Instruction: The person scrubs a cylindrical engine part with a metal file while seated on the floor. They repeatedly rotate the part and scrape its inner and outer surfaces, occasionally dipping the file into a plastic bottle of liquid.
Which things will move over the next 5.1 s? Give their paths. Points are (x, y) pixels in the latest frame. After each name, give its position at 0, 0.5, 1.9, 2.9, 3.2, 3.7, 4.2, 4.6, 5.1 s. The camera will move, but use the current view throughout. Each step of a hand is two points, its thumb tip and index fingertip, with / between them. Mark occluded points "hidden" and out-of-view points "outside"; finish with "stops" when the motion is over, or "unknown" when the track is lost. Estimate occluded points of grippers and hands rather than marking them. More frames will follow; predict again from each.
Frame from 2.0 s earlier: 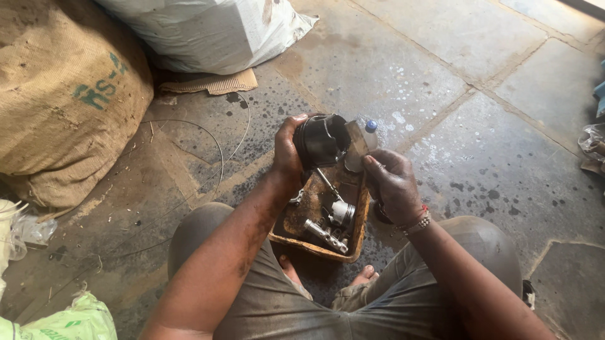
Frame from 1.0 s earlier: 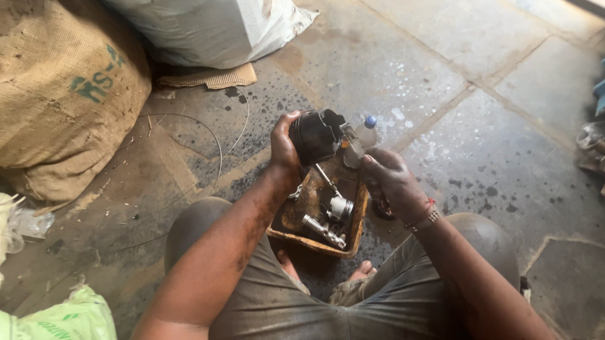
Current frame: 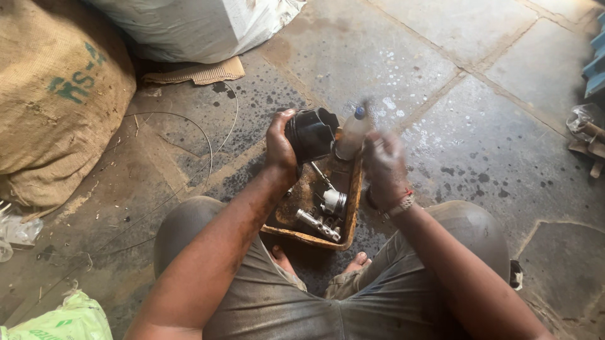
black oily engine piston: (311, 135) (309, 134) (293, 105) (311, 128) (337, 136) (325, 130) (333, 124) (321, 118) (341, 124)
flat metal file blade: (369, 117) (340, 141) (305, 158) hidden hidden hidden (409, 116) (353, 191) (316, 170)
left hand: (286, 110)/(303, 110) (283, 110)/(305, 110) (237, 99)/(292, 91) (279, 100)/(313, 98) (320, 114)/(337, 110) (293, 97)/(324, 99) (283, 103)/(321, 84) (277, 99)/(311, 77) (299, 100)/(336, 81)
right hand: (366, 134)/(360, 140) (352, 145)/(342, 151) (318, 171)/(312, 177) (359, 156)/(346, 138) (364, 168)/(355, 146) (366, 160)/(342, 142) (397, 154)/(390, 128) (359, 149)/(358, 121) (360, 153)/(347, 115)

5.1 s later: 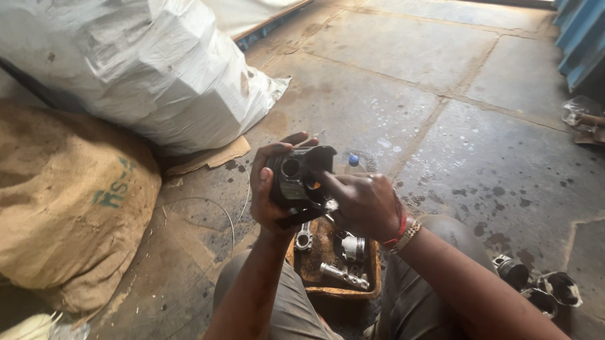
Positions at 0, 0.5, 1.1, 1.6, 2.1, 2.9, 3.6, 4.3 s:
black oily engine piston: (302, 177) (302, 173) (299, 171) (297, 173) (289, 191) (315, 191) stops
flat metal file blade: (302, 217) (299, 215) (298, 209) (297, 212) (360, 172) (331, 163) (328, 164) (324, 162)
left hand: (264, 168)/(290, 146) (264, 165)/(288, 143) (263, 164)/(288, 142) (262, 166)/(287, 143) (251, 180)/(279, 161) (281, 177)/(304, 160) (279, 181)/(299, 166) (281, 181)/(301, 167)
right hand: (337, 193)/(315, 166) (327, 198)/(313, 165) (318, 201)/(311, 167) (322, 196)/(311, 170) (336, 193)/(327, 175) (325, 201)/(320, 180) stops

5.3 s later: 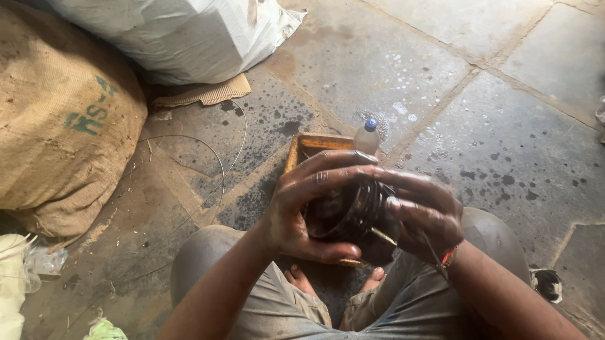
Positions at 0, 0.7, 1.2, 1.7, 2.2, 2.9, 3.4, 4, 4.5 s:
black oily engine piston: (348, 213) (345, 215) (338, 221) (344, 180) (346, 188) (336, 200) (334, 203) (342, 189) (357, 194)
flat metal file blade: (433, 255) (413, 275) (399, 290) (393, 136) (396, 134) (404, 142) (402, 149) (398, 134) (393, 131)
left hand: (356, 257)/(357, 173) (347, 260)/(355, 179) (327, 270)/(346, 189) (319, 145)/(355, 164) (318, 149)/(352, 164) (337, 197)/(306, 156) (309, 152)/(355, 177) (316, 144)/(365, 162) (330, 147)/(385, 180)
right hand: (371, 219)/(387, 203) (372, 230)/(382, 223) (364, 237)/(378, 221) (359, 171)/(364, 176) (368, 172)/(354, 153) (369, 190)/(354, 150) (370, 192)/(351, 159) (390, 169)/(364, 157) (391, 195)/(392, 162)

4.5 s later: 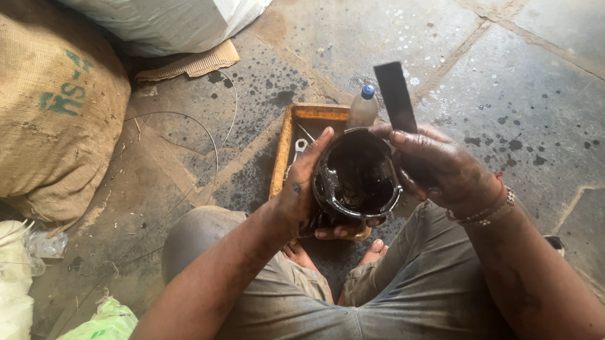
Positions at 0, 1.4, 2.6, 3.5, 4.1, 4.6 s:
black oily engine piston: (356, 177) (348, 183) (331, 172) (339, 172) (347, 179) (335, 170)
flat metal file blade: (397, 102) (373, 121) (391, 178) (385, 166) (392, 170) (380, 162)
left hand: (325, 125)/(388, 159) (313, 129)/(371, 143) (292, 117)/(342, 150) (313, 117)/(353, 148) (320, 122)/(362, 157) (302, 116)/(354, 144)
right hand: (396, 174)/(396, 140) (390, 149)/(350, 148) (436, 205)/(399, 182) (393, 181)/(402, 174) (427, 185)/(415, 172) (411, 187)/(414, 179)

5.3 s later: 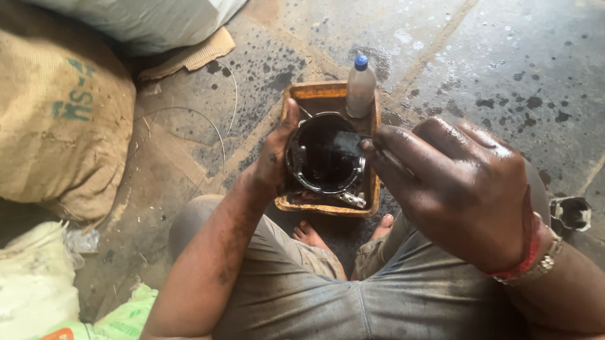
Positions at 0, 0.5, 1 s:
flat metal file blade: (351, 144) (337, 150) (333, 151)
right hand: (381, 157)/(372, 155) (362, 162)/(362, 155) (356, 162)/(366, 163)

